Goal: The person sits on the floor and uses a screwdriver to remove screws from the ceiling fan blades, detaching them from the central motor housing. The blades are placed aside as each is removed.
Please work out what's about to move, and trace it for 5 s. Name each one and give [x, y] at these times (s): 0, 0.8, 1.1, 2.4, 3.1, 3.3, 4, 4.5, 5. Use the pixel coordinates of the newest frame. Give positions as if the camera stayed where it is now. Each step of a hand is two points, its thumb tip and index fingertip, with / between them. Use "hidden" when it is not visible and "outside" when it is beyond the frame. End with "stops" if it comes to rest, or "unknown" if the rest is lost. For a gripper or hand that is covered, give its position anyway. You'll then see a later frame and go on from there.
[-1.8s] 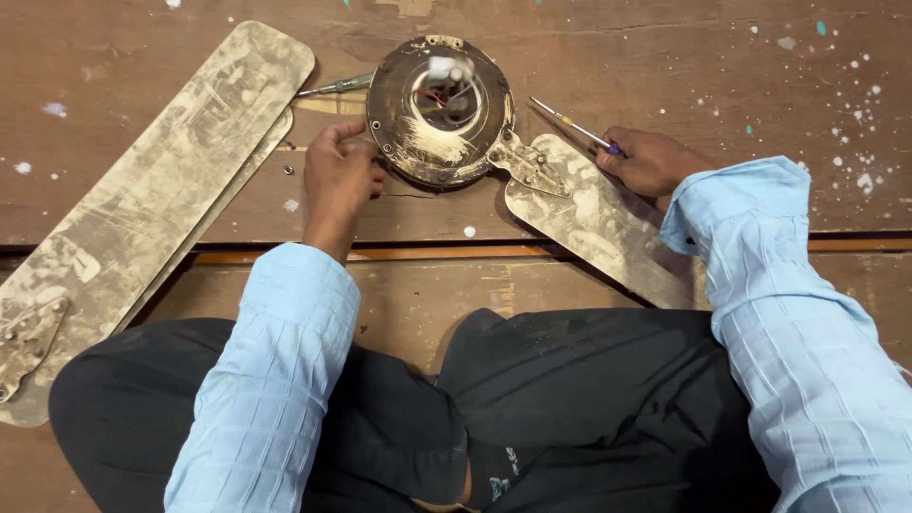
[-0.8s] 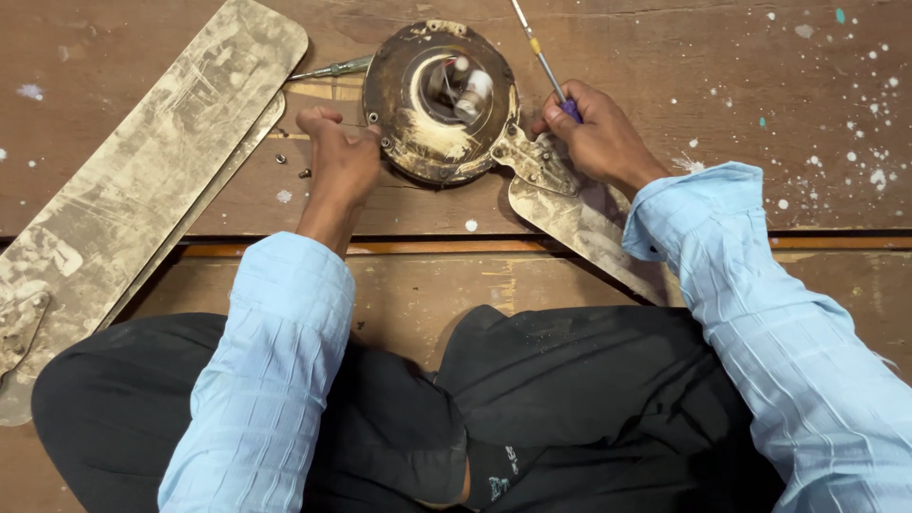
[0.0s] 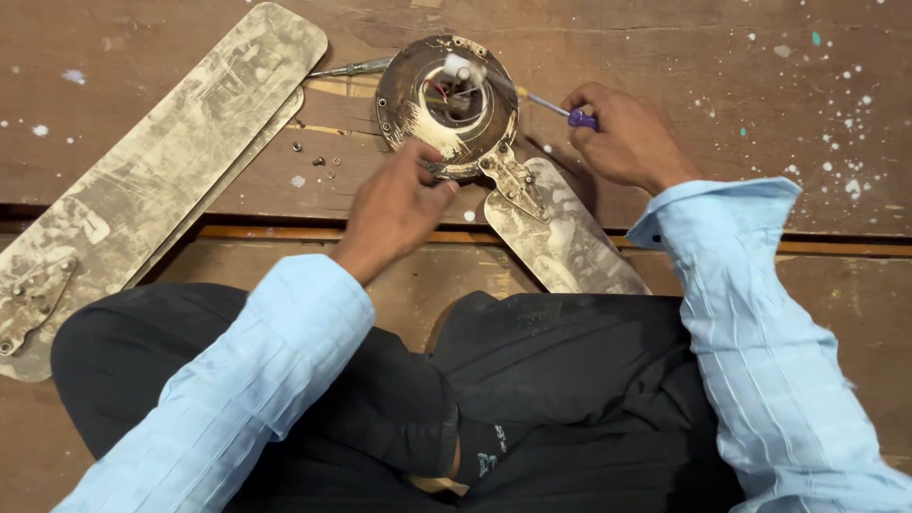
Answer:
purple-handled screwdriver: [556, 108] [592, 103] [548, 113] [499, 127] [487, 129] [480, 143] [469, 158] [466, 148] [464, 151]
round fan motor housing with attached blade: [446, 110] [427, 106] [426, 108] [426, 104] [417, 99] [418, 97] [420, 115] [413, 118] [410, 110]
left hand: [450, 190]/[428, 163] [468, 219]/[465, 182] [467, 217]/[459, 178] [449, 195]/[449, 196] [475, 161]/[496, 140] [483, 165]/[492, 149] [427, 136]/[429, 127] [409, 125]/[412, 113] [436, 131]/[438, 115]
right hand: [577, 135]/[573, 112] [622, 71]/[654, 47] [579, 88]/[607, 66] [497, 130]/[524, 102] [537, 98]/[504, 113] [541, 112]/[517, 144] [538, 109]/[515, 141] [559, 70]/[519, 119] [522, 109]/[499, 143]

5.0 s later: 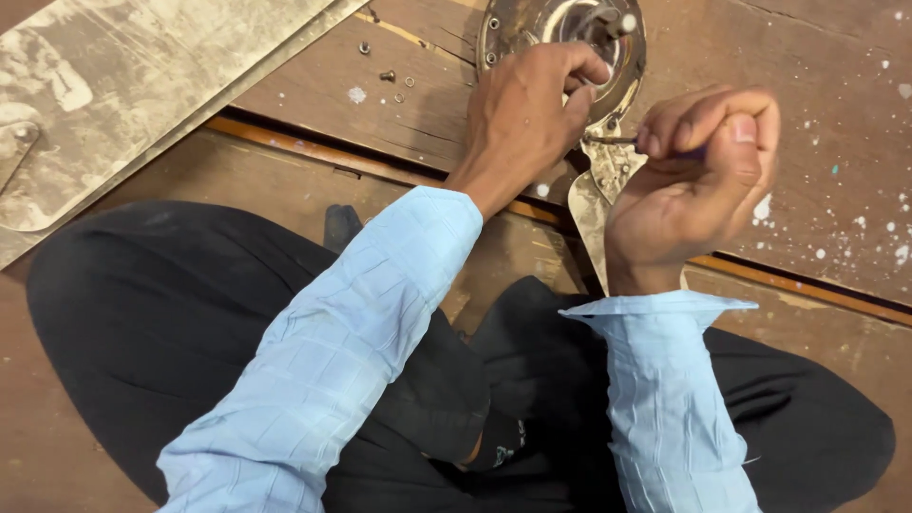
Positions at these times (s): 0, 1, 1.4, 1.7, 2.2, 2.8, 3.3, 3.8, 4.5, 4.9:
purple-handled screwdriver: [644, 143] [654, 134] [658, 130] [656, 126] [720, 125] [765, 120] [732, 117] [719, 121] [696, 162] [707, 137]
round fan motor housing with attached blade: [567, 54] [597, 47] [582, 53] [576, 56] [571, 51] [566, 51] [568, 57] [573, 63] [562, 78] [562, 78]
left hand: [589, 93]/[598, 74] [626, 153]/[613, 131] [604, 165]/[576, 168] [602, 161]/[585, 191] [601, 167]/[587, 188] [604, 175]/[594, 188] [607, 172]/[598, 183] [611, 178]/[598, 191] stops
right hand: [757, 126]/[699, 153] [733, 141]/[690, 166] [801, 126]/[744, 172] [813, 107]/[763, 161] [821, 71]/[769, 124] [796, 129]/[785, 120] [743, 126]/[724, 107] [729, 133]/[713, 106] [730, 173]/[727, 154] [739, 150]/[723, 124]

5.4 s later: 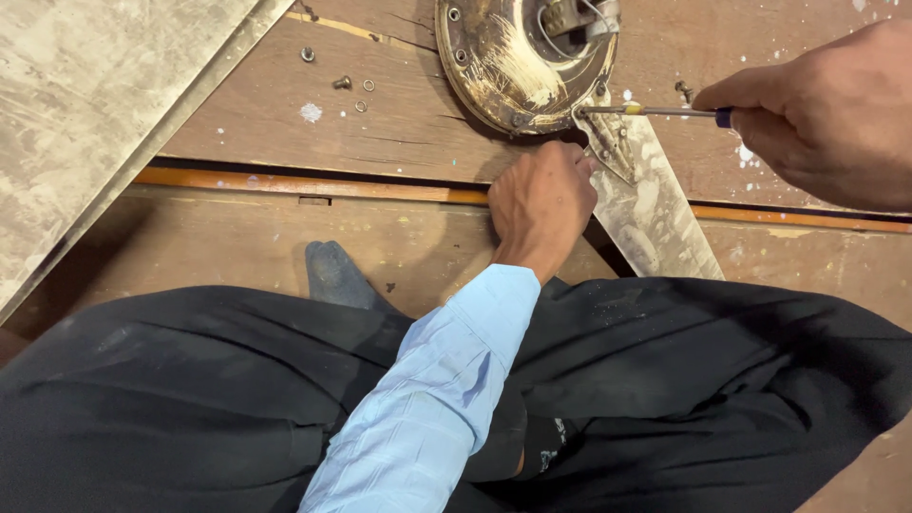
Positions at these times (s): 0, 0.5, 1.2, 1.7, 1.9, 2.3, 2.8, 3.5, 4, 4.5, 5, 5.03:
purple-handled screwdriver: [710, 114] [712, 112] [718, 108] [700, 122] [687, 130] [680, 123] [648, 114] [629, 111] [777, 120] [748, 120] [729, 122] [733, 126]
round fan motor housing with attached blade: [526, 50] [525, 49] [528, 51] [535, 52] [533, 51] [532, 50] [529, 47] [524, 23] [537, 16] [551, 15] [545, 25] [540, 28]
left hand: [593, 164]/[582, 175] [591, 163]/[584, 171] [595, 163]/[586, 171] [599, 165]/[589, 173] [597, 167]/[586, 170] [592, 165]/[578, 178] [589, 162]/[575, 181] [579, 111]/[589, 102] [580, 119]/[584, 121] [576, 134]/[596, 102] [588, 251]/[593, 121] [591, 252]/[590, 124]
right hand: [671, 99]/[644, 69] [691, 104]/[670, 81] [742, 110]/[724, 95] [723, 113]/[715, 118] [722, 133]/[719, 148] [735, 128]/[726, 130] [705, 133]/[686, 84] [716, 119]/[667, 83] [847, 33]/[805, 74] outside/[829, 148] [757, 98]/[769, 116] [760, 98]/[769, 113]

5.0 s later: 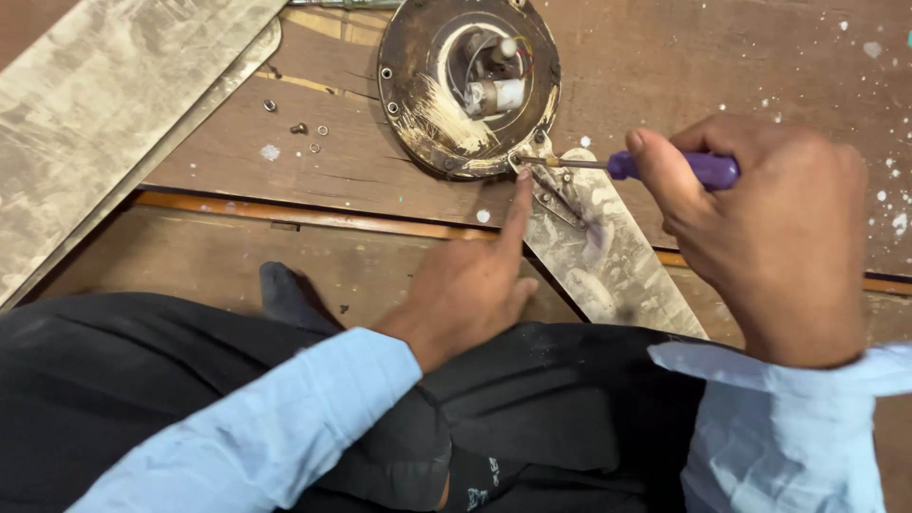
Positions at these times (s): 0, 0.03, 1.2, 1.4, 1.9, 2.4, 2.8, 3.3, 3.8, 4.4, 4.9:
purple-handled screwdriver: [624, 165] [623, 169] [634, 198] [638, 197] [611, 212] [606, 198] [602, 205] [599, 181] [609, 184] [625, 174] [626, 177]
left hand: [535, 288]/[525, 166] [540, 289]/[525, 168] [556, 292]/[531, 169] [566, 290]/[534, 163] [548, 193]/[564, 170] [550, 242]/[504, 155] [555, 264]/[506, 162] stops
right hand: [638, 142]/[671, 157] [635, 142]/[665, 155] [639, 209]/[667, 186] [651, 217]/[664, 189] [591, 227]/[622, 204] [608, 204]/[632, 186] [611, 230]/[613, 208] [604, 199]/[646, 188] [620, 196]/[641, 176] [646, 182]/[696, 147] [654, 167]/[708, 113]

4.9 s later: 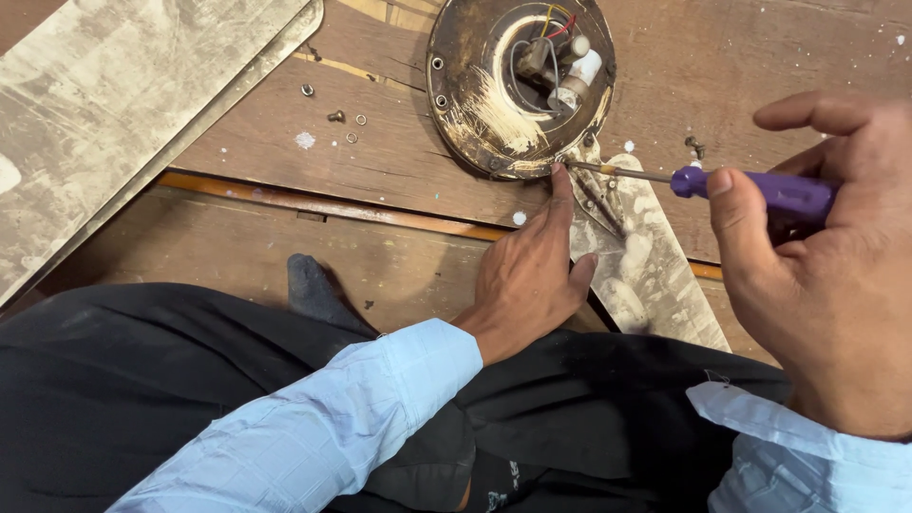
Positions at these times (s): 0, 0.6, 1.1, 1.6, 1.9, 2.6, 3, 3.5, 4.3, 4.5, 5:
purple-handled screwdriver: [690, 181] [693, 191] [688, 197] stops
right hand: [722, 173]/[786, 121] [720, 174]/[743, 165] [685, 205]/[737, 171] [693, 205]/[719, 186] [718, 183]/[742, 171] [722, 180]/[734, 170] [696, 215]/[718, 177] [701, 198]/[716, 180] [706, 201]/[735, 170] [683, 208]/[714, 181] [704, 196]/[734, 179]

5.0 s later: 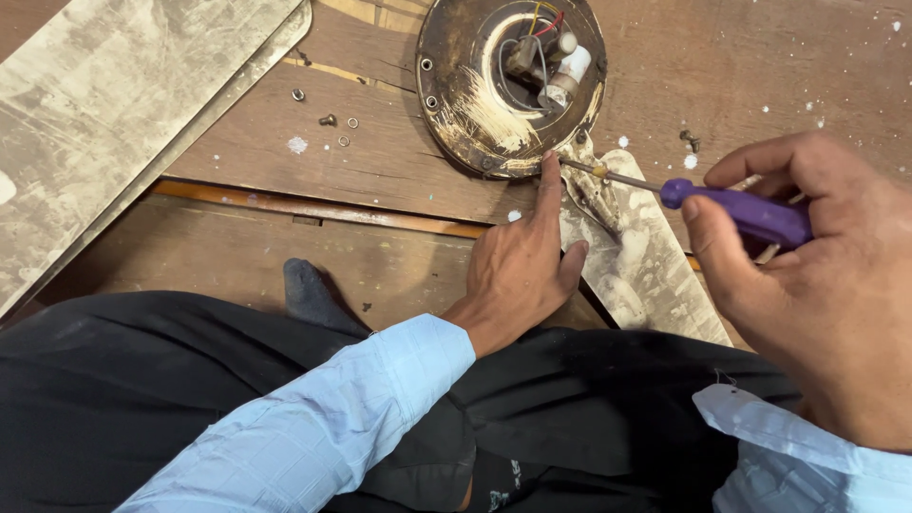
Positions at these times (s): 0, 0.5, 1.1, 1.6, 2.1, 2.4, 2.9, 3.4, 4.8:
purple-handled screwdriver: [675, 192] [679, 196] [680, 188] [670, 182] [670, 170] [669, 163] [793, 123] [628, 125] [634, 116]
right hand: [693, 187]/[722, 170] [730, 167]/[731, 164] [704, 178]/[735, 165] [683, 198]/[734, 172] [682, 179]/[755, 138] [687, 172]/[738, 132] [720, 166]/[693, 151] [569, 174]/[582, 139] [576, 164]/[585, 136]

